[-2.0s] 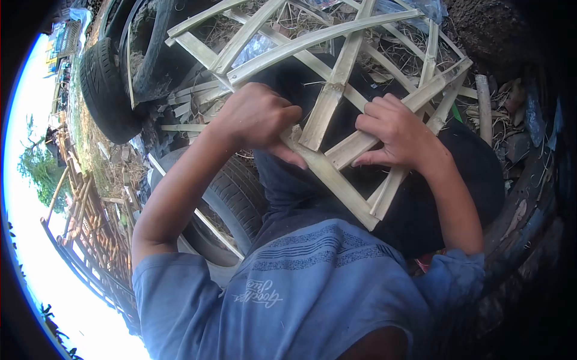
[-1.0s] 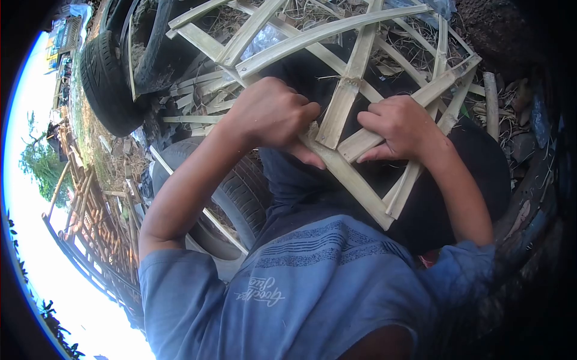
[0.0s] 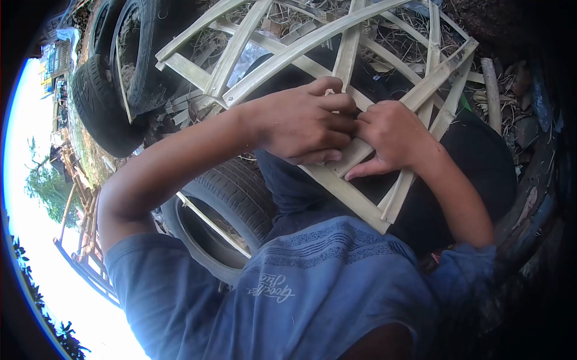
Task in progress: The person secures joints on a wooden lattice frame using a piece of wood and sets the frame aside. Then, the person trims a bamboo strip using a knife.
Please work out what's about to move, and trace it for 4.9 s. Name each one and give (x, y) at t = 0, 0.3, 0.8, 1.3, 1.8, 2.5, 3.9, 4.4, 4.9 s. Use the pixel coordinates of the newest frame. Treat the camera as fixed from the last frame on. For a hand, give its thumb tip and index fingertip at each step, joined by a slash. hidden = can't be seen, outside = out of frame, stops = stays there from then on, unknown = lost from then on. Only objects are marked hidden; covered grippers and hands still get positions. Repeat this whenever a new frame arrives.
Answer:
bamboo lattice frame: (341, 76) (341, 77) (343, 73) (342, 74) (338, 75) (353, 55) (288, 4) outside outside
left hand: (341, 158)/(333, 138) (312, 179)/(339, 135) (285, 153)/(337, 135) (285, 147)/(331, 135) (288, 146)/(329, 135) (269, 118)/(265, 98) (190, 89)/(223, 82) (223, 62)/(247, 63) (207, 43)/(229, 37)
right hand: (349, 176)/(372, 137) (351, 176)/(372, 136) (349, 173)/(371, 135) (343, 169)/(365, 133) (339, 166)/(357, 126) (472, 140)/(487, 123) (446, 49)/(421, 50) outside unknown

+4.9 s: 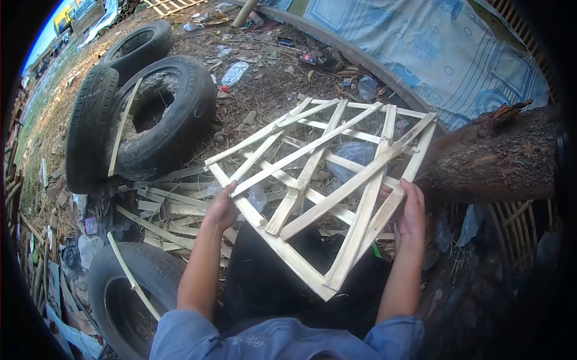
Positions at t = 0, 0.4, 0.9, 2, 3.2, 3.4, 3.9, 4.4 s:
bamboo lattice frame: (314, 167) (316, 115) (308, 127) stops
left hand: (234, 180)/(245, 182) (256, 126)/(263, 129) (253, 145)/(246, 141) outside outside outside outside (388, 355)/(398, 348)
right hand: (404, 178)/(396, 181) (384, 120)/(377, 122) (359, 143)/(355, 146) outside outside outside outside outside/(399, 355)

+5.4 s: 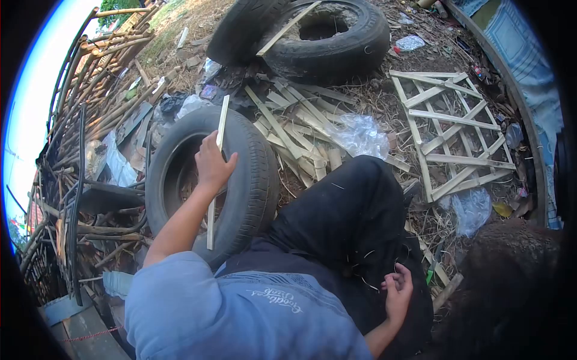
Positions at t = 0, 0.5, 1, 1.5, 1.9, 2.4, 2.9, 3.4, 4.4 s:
long bamboo strip: (216, 171) (219, 161) (464, 204) (449, 211) (466, 224) (462, 233) (460, 230) (459, 238) (454, 240)
left hand: (235, 155)/(216, 132) (220, 155)/(221, 160) (419, 243)/(420, 230) (423, 224)/(427, 208) (398, 217)/(405, 209) (397, 217)/(401, 213) unknown
right hand: (387, 277)/(396, 264) (391, 277)/(399, 266) (340, 275)/(365, 247) (379, 273)/(386, 261) (439, 278)/(441, 268) (433, 270)/(435, 262) (431, 270)/(434, 263) (434, 270)/(436, 263) (425, 272)/(428, 264)

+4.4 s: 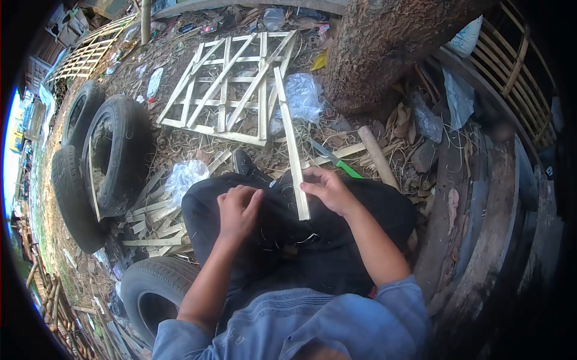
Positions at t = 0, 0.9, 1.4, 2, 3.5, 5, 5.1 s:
long bamboo strip: (290, 139) (298, 127) (225, 135) (202, 136) (226, 148) (245, 145) (246, 141)
green-handled knife: (334, 160) (334, 160) (332, 158) (334, 137) (224, 169) (219, 196) (218, 191)
left hand: (259, 192)/(257, 194) (294, 205)/(296, 201) (225, 216)/(226, 222) (208, 215)/(211, 223) (220, 223)/(223, 227) (221, 229)/(225, 236) (222, 229)/(225, 233)
right hand: (301, 187)/(297, 179) (292, 198)/(289, 193) (349, 177)/(355, 165) (348, 156)/(350, 144) (238, 181)/(261, 176) (233, 206)/(251, 199) (233, 200)/(243, 194)

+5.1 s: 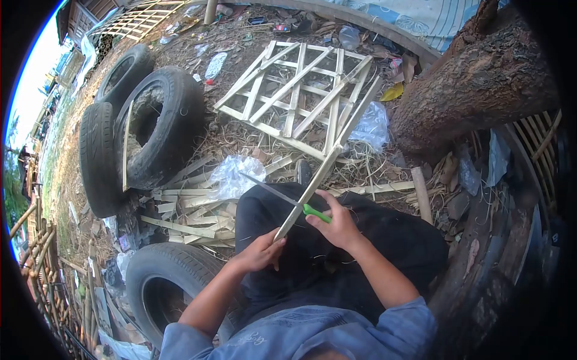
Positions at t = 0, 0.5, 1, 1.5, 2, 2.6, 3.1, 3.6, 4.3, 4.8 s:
long bamboo strip: (331, 158) (339, 174) (318, 180) (316, 178) (308, 168) (300, 163) (298, 157) (296, 158) (299, 157) (294, 160)
green-handled knife: (290, 200) (287, 208) (316, 192) (376, 152) (287, 202) (264, 215) (306, 167) (267, 203) (304, 162) (264, 210)
left hand: (286, 238)/(287, 243) (298, 246)/(287, 253) (273, 245)/(264, 254) (266, 248)/(259, 257) (269, 237)/(262, 254) (274, 237)/(265, 250) (275, 233)/(266, 252) (274, 233)/(266, 252) (274, 233)/(267, 252) (274, 231)/(266, 247)
right hand: (310, 214)/(318, 209) (311, 221)/(318, 209) (336, 210)/(355, 211) (388, 175)/(401, 185) (305, 215)/(327, 217) (285, 224)/(305, 223) (319, 188)/(338, 194) (287, 214)/(306, 217) (314, 185)/(333, 186) (287, 218)/(306, 214)

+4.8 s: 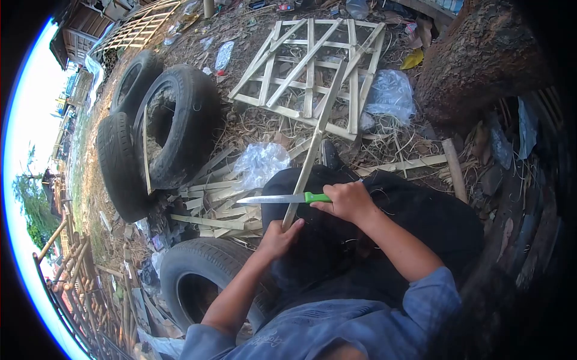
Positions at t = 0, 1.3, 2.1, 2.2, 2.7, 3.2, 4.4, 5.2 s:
long bamboo strip: (316, 142) (313, 143) (317, 141) (317, 141) (321, 139) (316, 142) (303, 147) (420, 209)
green-handled knife: (288, 199) (294, 184) (299, 178) (295, 187) (308, 175) (324, 148) (296, 194) (422, 197)
left hand: (301, 220)/(294, 237) (296, 216)/(294, 241) (294, 215)/(296, 242) (295, 215)/(297, 242) (287, 212)/(291, 241) (286, 211)/(293, 241) (273, 208)/(294, 240) (392, 270)/(383, 274)
right hand: (313, 206)/(333, 199) (318, 189)/(337, 183) (318, 195)/(335, 193) (315, 199)/(334, 197) (325, 190)/(342, 190) (338, 163)/(353, 168) (315, 210)/(335, 214) (392, 236)/(392, 233)

